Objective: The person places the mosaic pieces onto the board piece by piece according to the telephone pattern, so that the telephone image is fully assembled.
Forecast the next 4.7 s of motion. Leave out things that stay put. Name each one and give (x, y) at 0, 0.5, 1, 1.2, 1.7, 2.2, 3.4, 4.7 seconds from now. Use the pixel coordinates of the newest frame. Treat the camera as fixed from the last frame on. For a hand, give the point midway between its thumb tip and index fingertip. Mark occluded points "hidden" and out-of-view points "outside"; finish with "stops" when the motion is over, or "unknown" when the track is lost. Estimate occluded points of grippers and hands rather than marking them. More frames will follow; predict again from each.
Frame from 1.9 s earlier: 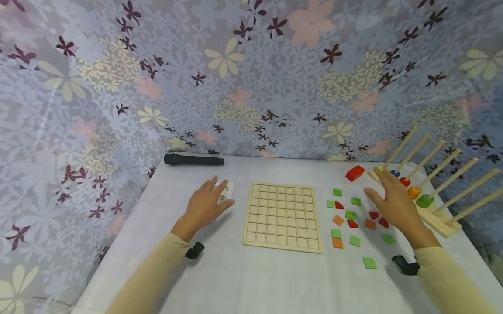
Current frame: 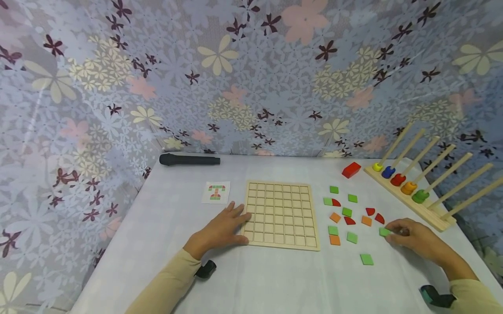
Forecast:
green square tile: (384, 232) (369, 205) (312, 192) (301, 193) (296, 203) stops
right hand: (389, 230) (372, 206) (319, 193) (308, 194) (302, 203) (303, 203) (386, 201) (381, 216)

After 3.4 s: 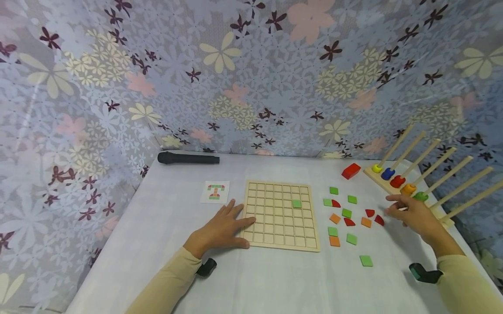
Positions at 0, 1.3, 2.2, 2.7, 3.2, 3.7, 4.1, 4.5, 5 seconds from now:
red quarter-circle tile: (380, 220) (379, 217) (362, 191) (311, 185) (296, 194) stops
right hand: (387, 203) (380, 218) (362, 191) (314, 186) (299, 194) (306, 195) (306, 197) (304, 195) (338, 182)

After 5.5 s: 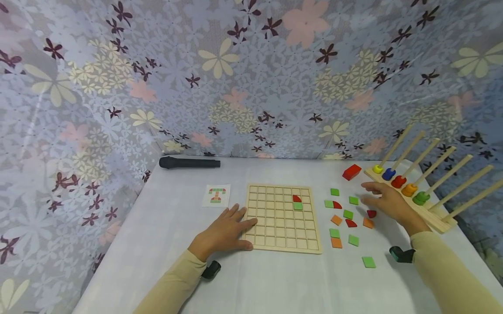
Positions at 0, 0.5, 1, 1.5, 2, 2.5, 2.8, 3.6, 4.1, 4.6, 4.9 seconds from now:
green square tile: (354, 201) (354, 201) (355, 196) (345, 185) (319, 179) (298, 184) (288, 193) (288, 198) stops
right hand: (364, 190) (358, 200) (360, 197) (350, 186) (324, 178) (304, 183) (296, 192) (296, 195) (330, 182) (350, 182) (343, 188)

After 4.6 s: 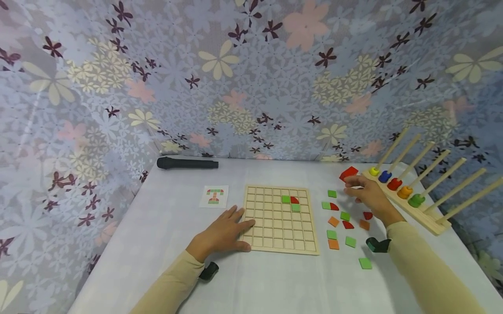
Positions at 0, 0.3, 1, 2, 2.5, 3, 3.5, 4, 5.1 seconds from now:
green square tile: (332, 194) (332, 194) (332, 194) (336, 185) (323, 173) (304, 174) (284, 185) (277, 196) (277, 199)
right hand: (347, 184) (340, 190) (336, 194) (334, 185) (324, 174) (307, 174) (290, 185) (282, 196) (328, 193)

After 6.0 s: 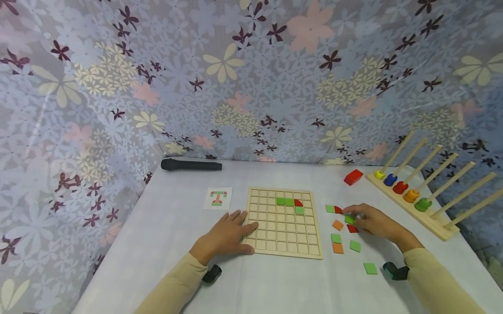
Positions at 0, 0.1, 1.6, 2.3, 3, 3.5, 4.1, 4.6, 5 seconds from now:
green square tile: (350, 220) (349, 220) (348, 198) (315, 180) (280, 183) (272, 199) stops
right hand: (352, 217) (352, 218) (349, 196) (319, 179) (285, 182) (277, 199) (282, 198) (336, 194) (358, 196)

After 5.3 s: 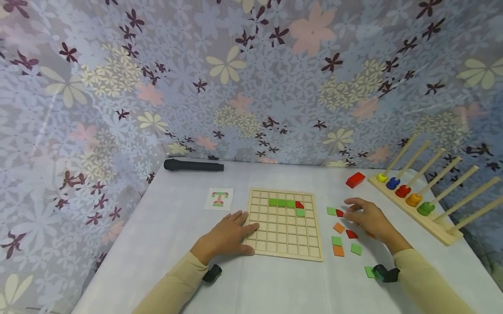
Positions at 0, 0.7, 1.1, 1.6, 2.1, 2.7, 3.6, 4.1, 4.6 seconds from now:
red quarter-circle tile: (340, 213) (341, 212) (342, 214) (341, 210) (331, 201) (324, 189) (283, 189) (266, 199) (265, 201)
right hand: (348, 208) (346, 215) (347, 218) (345, 209) (335, 196) (324, 187) (286, 188) (270, 200) (271, 201)

